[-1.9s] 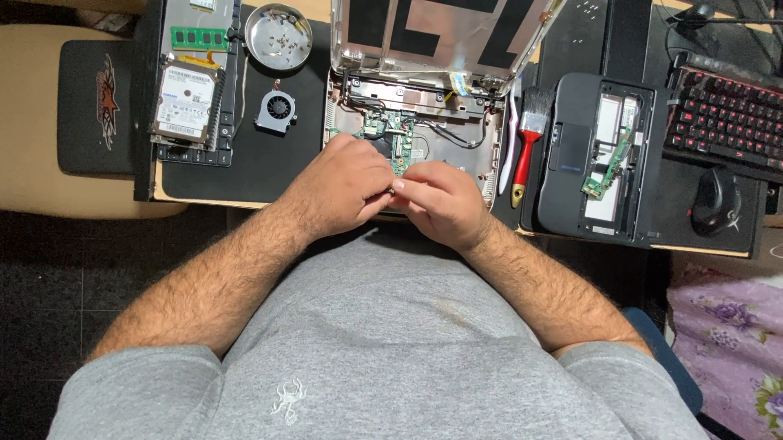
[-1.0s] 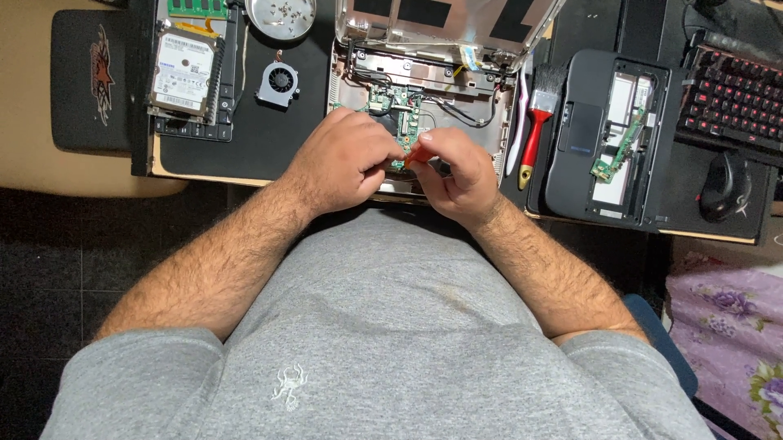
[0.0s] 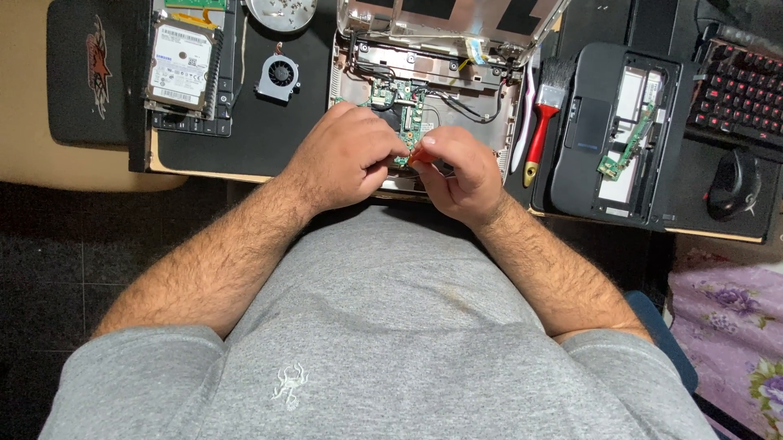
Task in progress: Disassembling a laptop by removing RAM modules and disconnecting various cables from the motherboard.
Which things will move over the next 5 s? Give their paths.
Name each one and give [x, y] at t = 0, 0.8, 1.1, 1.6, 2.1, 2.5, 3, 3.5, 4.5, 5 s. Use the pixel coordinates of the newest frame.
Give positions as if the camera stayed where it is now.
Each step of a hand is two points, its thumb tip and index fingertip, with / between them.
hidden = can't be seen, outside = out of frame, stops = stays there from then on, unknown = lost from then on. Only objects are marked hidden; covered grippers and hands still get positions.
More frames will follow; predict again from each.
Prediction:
red and orange screwdriver: [421, 154] [412, 160] [417, 150] [414, 167] [421, 179] [411, 169] [411, 171] [413, 171] [415, 170] [416, 165]
left hand: [388, 157]/[394, 158] [403, 174]/[405, 155] [408, 168]/[398, 169] [424, 171]/[402, 164] [414, 181]/[400, 167] [419, 178]/[404, 165] [409, 175]/[402, 167] [410, 177]/[400, 169] [417, 177]/[401, 164] [411, 173]/[406, 164]
right hand: [416, 160]/[422, 141] [407, 169]/[406, 153] [414, 168]/[409, 154] [407, 172]/[407, 160] [401, 180]/[404, 163] [408, 177]/[406, 164] [407, 183]/[406, 166] [415, 177]/[401, 167] [410, 180]/[407, 158] [412, 182]/[408, 145]

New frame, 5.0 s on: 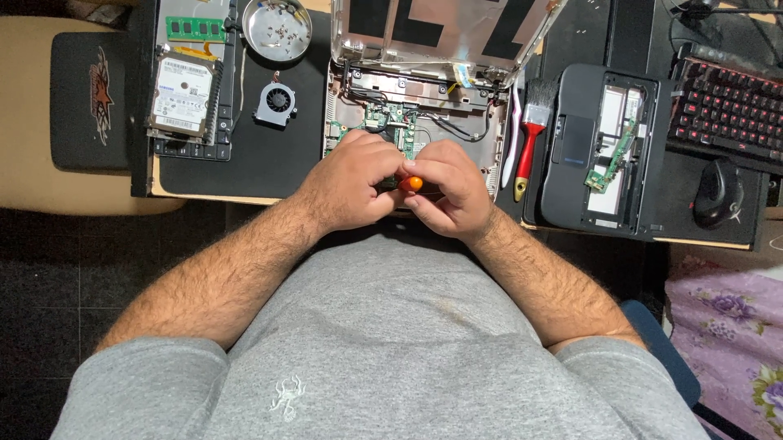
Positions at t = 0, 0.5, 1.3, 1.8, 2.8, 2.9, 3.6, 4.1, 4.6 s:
red and orange screwdriver: [410, 183] [405, 172] [370, 163] [365, 156] [362, 148] [363, 149] [364, 152] [363, 152] [352, 146]
left hand: [405, 191]/[400, 182] [405, 182]/[400, 176] [403, 175]/[390, 163] [397, 170]/[385, 156] [394, 162]/[380, 149] [395, 165]/[381, 150] [392, 167]/[380, 154] [392, 165]/[380, 152] [380, 156]/[368, 142]
right hand: [407, 200]/[401, 165] [405, 186]/[404, 157] [400, 174]/[404, 150] [405, 169]/[407, 159] [400, 187]/[406, 184] [398, 187]/[406, 182] [401, 190]/[407, 183] [395, 188]/[407, 182] [395, 190]/[396, 183]

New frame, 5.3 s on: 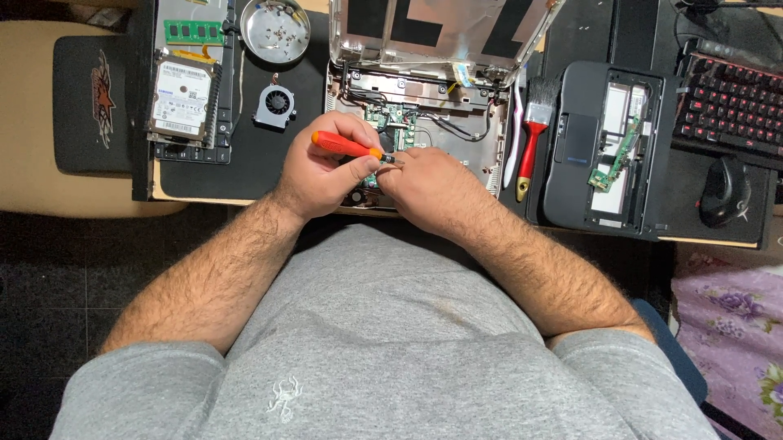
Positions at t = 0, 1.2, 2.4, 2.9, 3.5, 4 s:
red and orange screwdriver: [351, 147] [302, 121] [327, 137] [348, 131] [350, 153] [352, 169]
tiny metal screw: hidden hidden hidden [422, 173] [411, 176] [400, 179]
left hand: [382, 159]/[368, 143] [324, 123]/[311, 118] [361, 142]/[343, 133] [372, 153]/[361, 159] [409, 170]/[372, 169] [403, 183]/[374, 184]
right hand: [396, 189]/[391, 181] [382, 183]/[383, 184] [390, 193]/[390, 186] [427, 159]/[445, 164] [412, 163]/[432, 186] [410, 179]/[409, 182]

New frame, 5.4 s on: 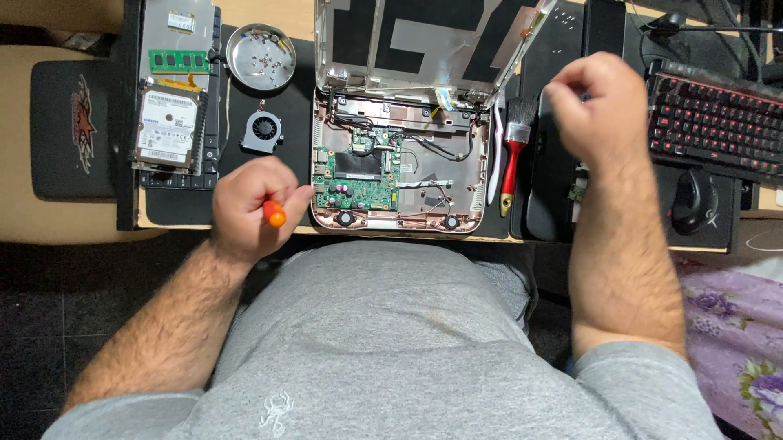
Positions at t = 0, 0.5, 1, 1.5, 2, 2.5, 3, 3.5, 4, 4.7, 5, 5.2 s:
red and orange screwdriver: [274, 213] [282, 219] [289, 209] [355, 235] [417, 156] [371, 115] [369, 133] [339, 192] [331, 199] stops
left hand: [308, 191]/[279, 211] [315, 196]/[283, 210] [317, 191]/[286, 199] [332, 240]/[340, 213] [337, 190]/[326, 161] [339, 203]/[334, 152] [316, 197]/[321, 143] [303, 208]/[311, 189] [300, 204]/[309, 196] [322, 209]/[320, 200] [330, 205]/[324, 204] [333, 206]/[329, 202]
right hand: [554, 88]/[555, 87] [560, 65]/[560, 70] [560, 65]/[567, 71] [429, 259]/[413, 209] [422, 170]/[418, 140] [365, 119]/[365, 103] [366, 139]/[364, 116] [332, 204]/[330, 181] [322, 211]/[319, 187] [319, 214]/[302, 195] [319, 212]/[299, 191] [321, 214]/[319, 191]

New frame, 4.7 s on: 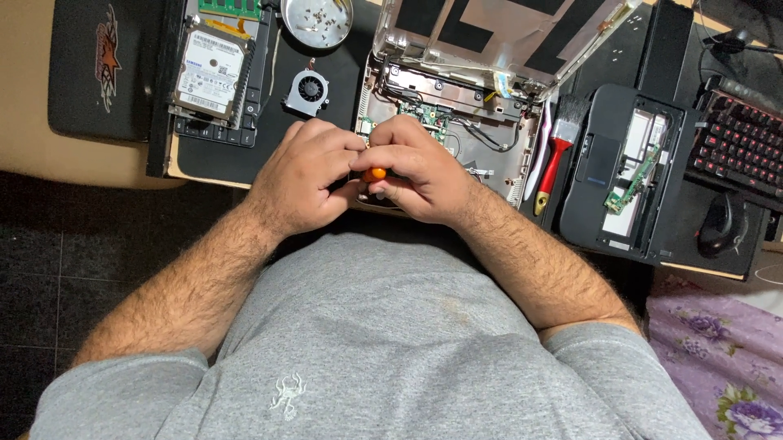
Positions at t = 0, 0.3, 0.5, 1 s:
left hand: [363, 181]/[363, 172] [371, 178]/[365, 177] [374, 179]/[371, 174] [381, 184]/[363, 184]
right hand: [371, 186]/[353, 163] [371, 183]/[352, 159] [372, 186]/[373, 162] [382, 176]/[360, 178]

